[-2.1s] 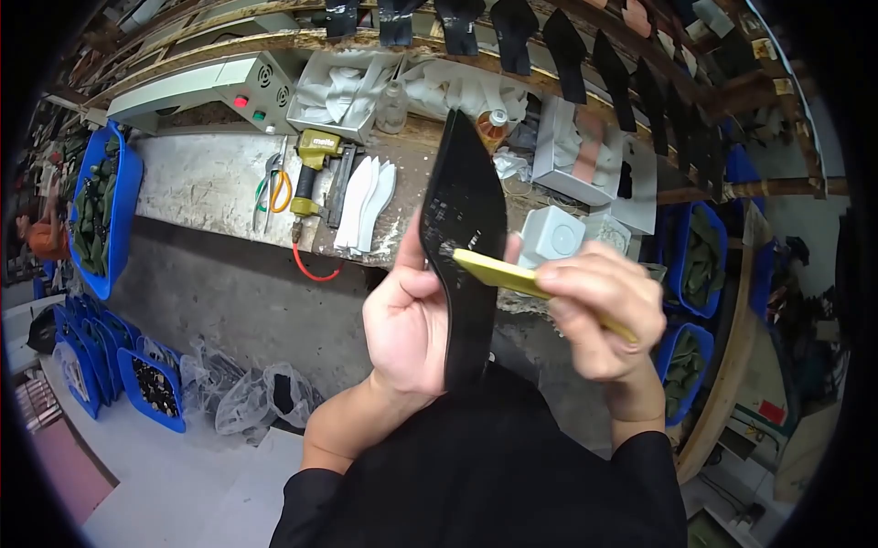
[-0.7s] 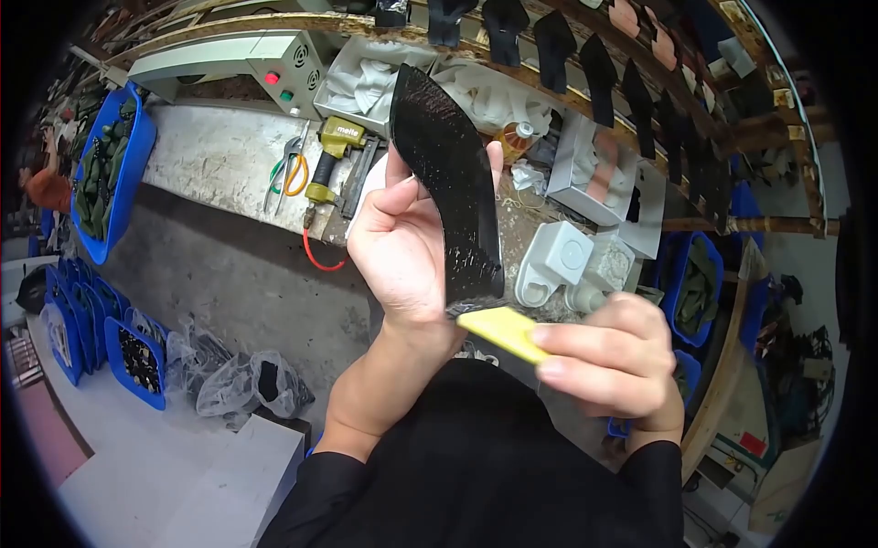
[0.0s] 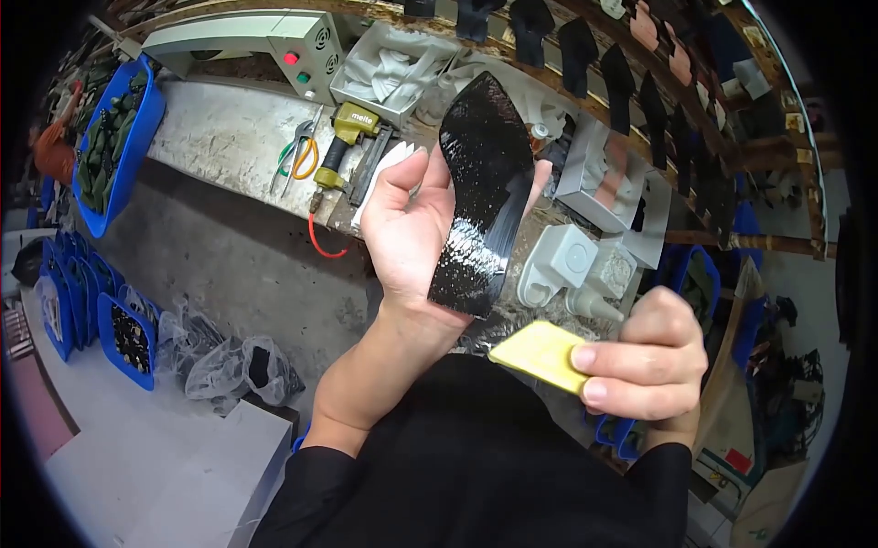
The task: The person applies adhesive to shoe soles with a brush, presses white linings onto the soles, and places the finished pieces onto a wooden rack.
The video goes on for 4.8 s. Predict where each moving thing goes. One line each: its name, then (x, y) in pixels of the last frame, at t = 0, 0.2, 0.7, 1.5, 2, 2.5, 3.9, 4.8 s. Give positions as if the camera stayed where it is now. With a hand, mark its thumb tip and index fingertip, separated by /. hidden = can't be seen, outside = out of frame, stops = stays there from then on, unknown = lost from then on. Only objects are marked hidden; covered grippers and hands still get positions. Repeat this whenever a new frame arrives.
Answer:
yellow glue brush: (556, 359) (543, 350) (532, 283) (553, 282) (604, 206) (482, 284) (518, 262) (550, 160)
black pointed shoe sole: (483, 199) (484, 201) (494, 210) (443, 213) (408, 214) (395, 240) (421, 212) (428, 189)
white sole lining: hidden hidden hidden (480, 216) (480, 216) (480, 216) (486, 234) (463, 218)
left hand: (416, 161)/(469, 112) (416, 156)/(484, 111) (391, 148)/(502, 124) (313, 198)/(434, 127) (277, 254)/(386, 149) (287, 249)/(375, 188) (379, 207)/(414, 169) (446, 303)/(446, 162)
right hand: (575, 366)/(566, 372) (568, 368)/(560, 373) (572, 313)/(564, 317) (607, 307)/(586, 308) (643, 207)/(622, 174) (529, 319)/(509, 312) (523, 266)/(522, 255) (575, 153)/(564, 127)

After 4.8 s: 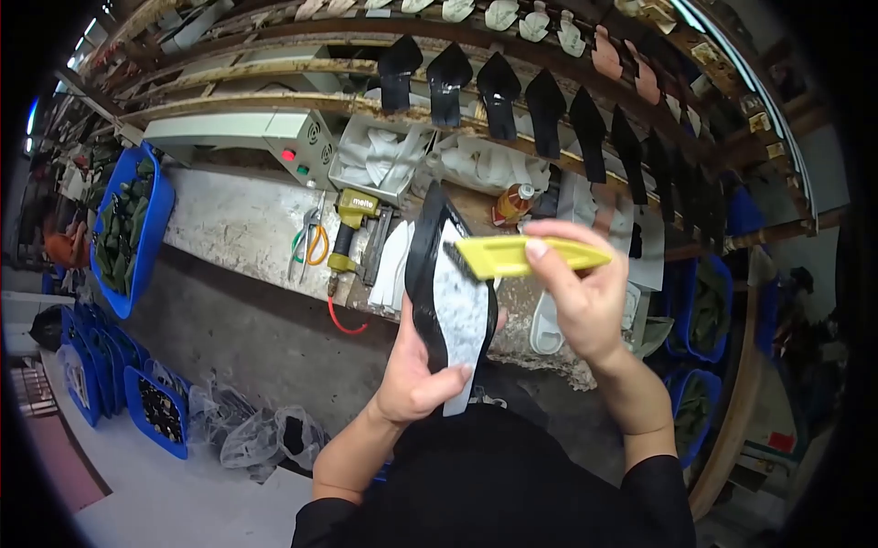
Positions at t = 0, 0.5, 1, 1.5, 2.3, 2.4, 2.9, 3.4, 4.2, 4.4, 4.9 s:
yellow glue brush: (521, 255) (335, 241) (191, 213) (223, 191) (358, 179) (416, 117) (292, 163) (449, 84) outside (632, 30) (370, 312)
black pointed shoe sole: (428, 290) (324, 261) (202, 199) (247, 154) (228, 121) (236, 119) (269, 144) (261, 26) outside outside outside
black pointed shoe sole: hidden hidden hidden hidden hidden hidden hidden hidden outside outside (376, 131)
white sole lining: (461, 304) (360, 262) (226, 180) (269, 138) (248, 105) (255, 108) (288, 125) (283, 8) outside outside outside
left hand: (456, 377)/(439, 266) (350, 351)/(328, 228) (146, 184)/(192, 120) (171, 131)/(213, 72) (155, 149)/(183, 74) (166, 144)/(201, 69) (185, 143)/(245, 79) (140, 58)/outside outside unknown
right hand: (541, 245)/(529, 223) (406, 239)/(370, 222) (227, 229)/(190, 209) (287, 205)/(232, 203) (293, 205)/(322, 119) (285, 174)/(343, 108) (303, 211)/(294, 144) (356, 116)/(393, 44) outside outside (344, 301)/(339, 222)

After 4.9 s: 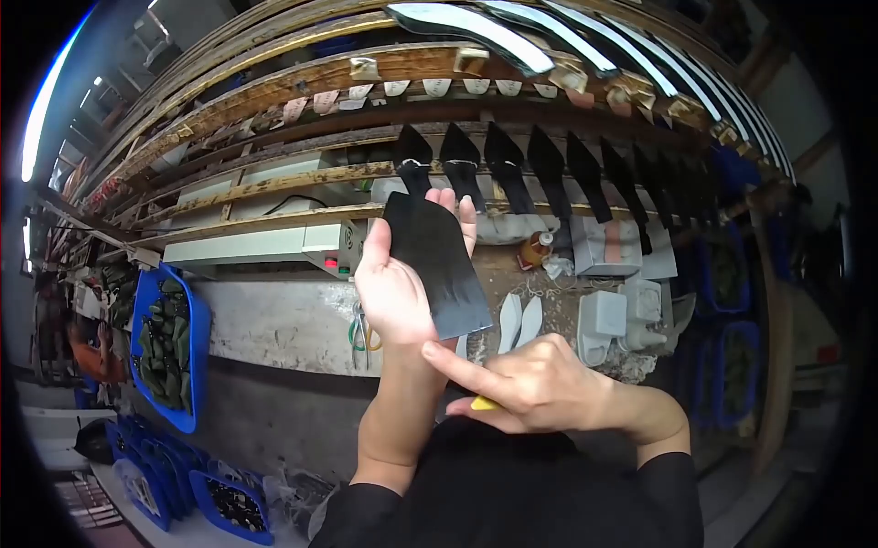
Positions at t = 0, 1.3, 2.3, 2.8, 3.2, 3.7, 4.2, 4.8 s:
yellow glue brush: (486, 403) hidden (607, 358) (612, 364) (604, 357) (635, 370) (617, 380) (645, 340)
black pointed shoe sole: (436, 263) (542, 325) (522, 401) (531, 406) (530, 409) (593, 378) (593, 385) (587, 405)
left hand: (384, 221)/(421, 194) (521, 293)/(539, 280) (527, 415)/(514, 366) (531, 421)/(522, 372) (531, 425)/(523, 376) (585, 395)/(581, 340) (588, 417)/(583, 341) (577, 448)/(579, 363)
right hand: (462, 400)/(445, 351) (606, 372)/(603, 346) (612, 360)/(610, 356) (615, 363)/(610, 358) (608, 357)/(603, 353) (655, 368)/(653, 357) (636, 390)/(634, 384) (653, 339)/(653, 326)

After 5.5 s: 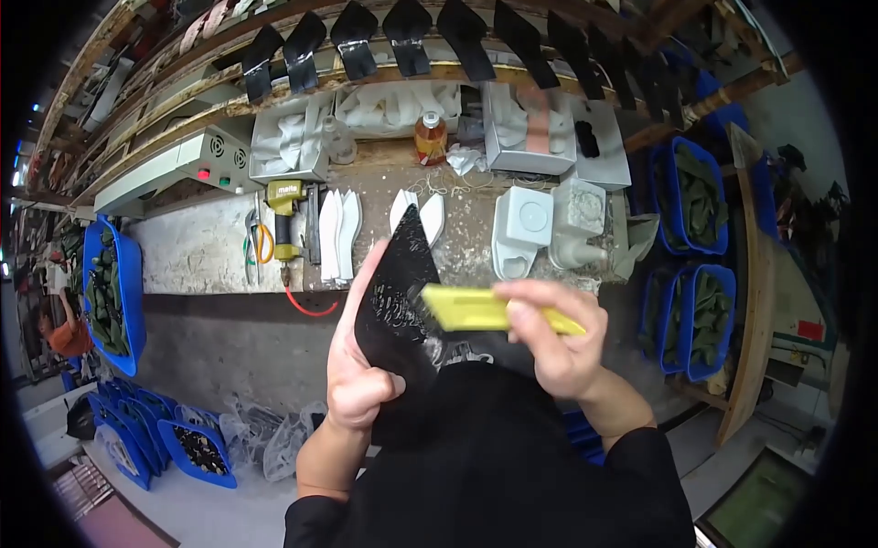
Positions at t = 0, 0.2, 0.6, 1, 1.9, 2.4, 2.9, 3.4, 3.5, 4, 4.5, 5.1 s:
yellow glue brush: (497, 311) (535, 311) (439, 297) (402, 313) (425, 379) (394, 376) (385, 394) (306, 267) (338, 358) (293, 332) (343, 262) (444, 234)
black pointed shoe sole: (403, 318) (400, 312) (411, 307) (422, 305) (359, 254) (349, 250) (327, 261) (346, 266) (328, 272) (296, 276) (272, 268) (311, 299)
white sole lining: (432, 219) (432, 219) (432, 219) (432, 219) (432, 219) (432, 219) (432, 219) (432, 219) (432, 219) (432, 219) (432, 219) (421, 235)
left hand: (392, 391)/(385, 249) (384, 395)/(375, 256) (399, 356)/(393, 249) (388, 336)/(392, 272) (327, 299)/(287, 230) (279, 275)/(280, 225) (240, 272)/(262, 212) (236, 287)/(300, 215) (227, 295)/(280, 221) (197, 322)/(249, 239) (185, 299)/(238, 231) (258, 306)/(297, 259)
right hand: (515, 313)/(497, 292) (553, 317)/(543, 288) (475, 318)/(452, 311) (447, 328)/(418, 328) (457, 421)/(431, 434) (426, 432)/(426, 428) (395, 401)/(389, 394) (348, 278)/(324, 265) (377, 355)/(346, 352) (325, 335)/(300, 323) (363, 240)/(342, 242) (448, 237)/(450, 229)

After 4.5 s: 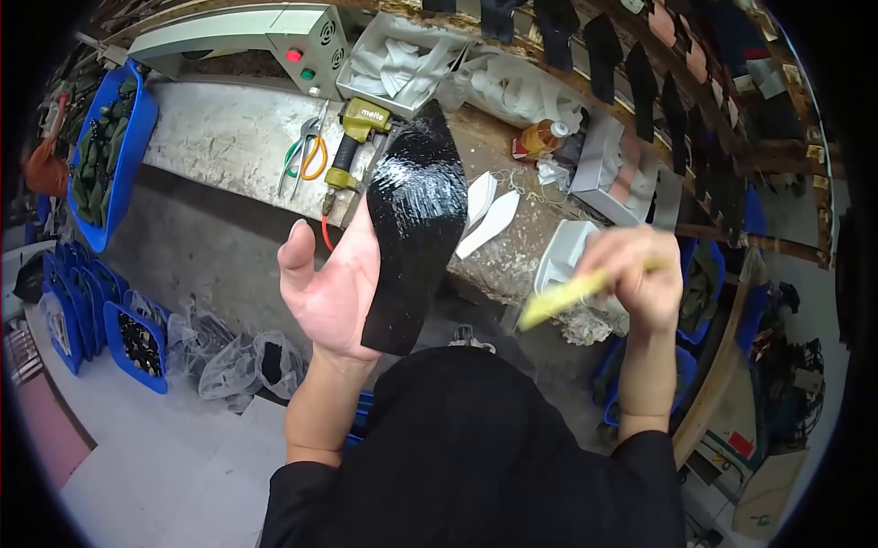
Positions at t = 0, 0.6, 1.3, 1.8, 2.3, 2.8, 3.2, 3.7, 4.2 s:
yellow glue brush: (576, 290) (510, 240) (578, 260) (552, 176) (546, 63) (336, 154) (675, 157) (578, 220) (582, 249)
black pointed shoe sole: (414, 226) (402, 270) (470, 243) (431, 181) (379, 185) (324, 104) hidden hidden hidden
white sole lining: (491, 223) (490, 230) (524, 268) (466, 185) (398, 179) (338, 87) hidden hidden hidden
left hand: (300, 226)/(395, 163) (376, 264)/(418, 219) (483, 321)/(520, 188) (468, 274)/(462, 119) (338, 298)/(376, 95) (227, 76)/(327, 11) unknown
right hand: (605, 281)/(595, 276) (514, 244)/(518, 237) (604, 260)/(591, 227) (571, 171)/(562, 138) (530, 15)/outside (404, 160)/(347, 127) (702, 171)/(711, 124) (594, 233)/(592, 213) (596, 259)/(599, 245)

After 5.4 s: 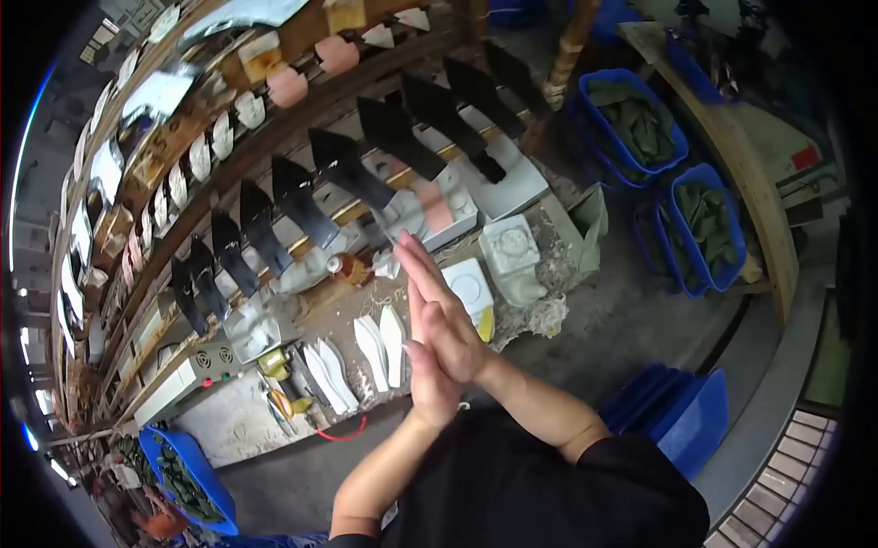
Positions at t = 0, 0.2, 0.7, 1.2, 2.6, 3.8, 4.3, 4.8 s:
black pointed shoe sole: (516, 77) (516, 77) (508, 67) (465, 78) (320, 130) (212, 210) (178, 261) (162, 279)
left hand: (368, 317)/(383, 266) (367, 271)/(382, 250) (378, 390)/(374, 377) (384, 396)/(377, 384) (313, 441)/(309, 429) (305, 455)/(303, 444) (296, 453)/(293, 442) (291, 454)/(289, 443)
right hand: (399, 344)/(378, 281) (440, 310)/(424, 300) (517, 98)/(526, 82) (483, 103)/(494, 86) (338, 170)/(345, 117) (212, 239)/(225, 181) (171, 278)/(184, 223) (156, 291)/(157, 239)

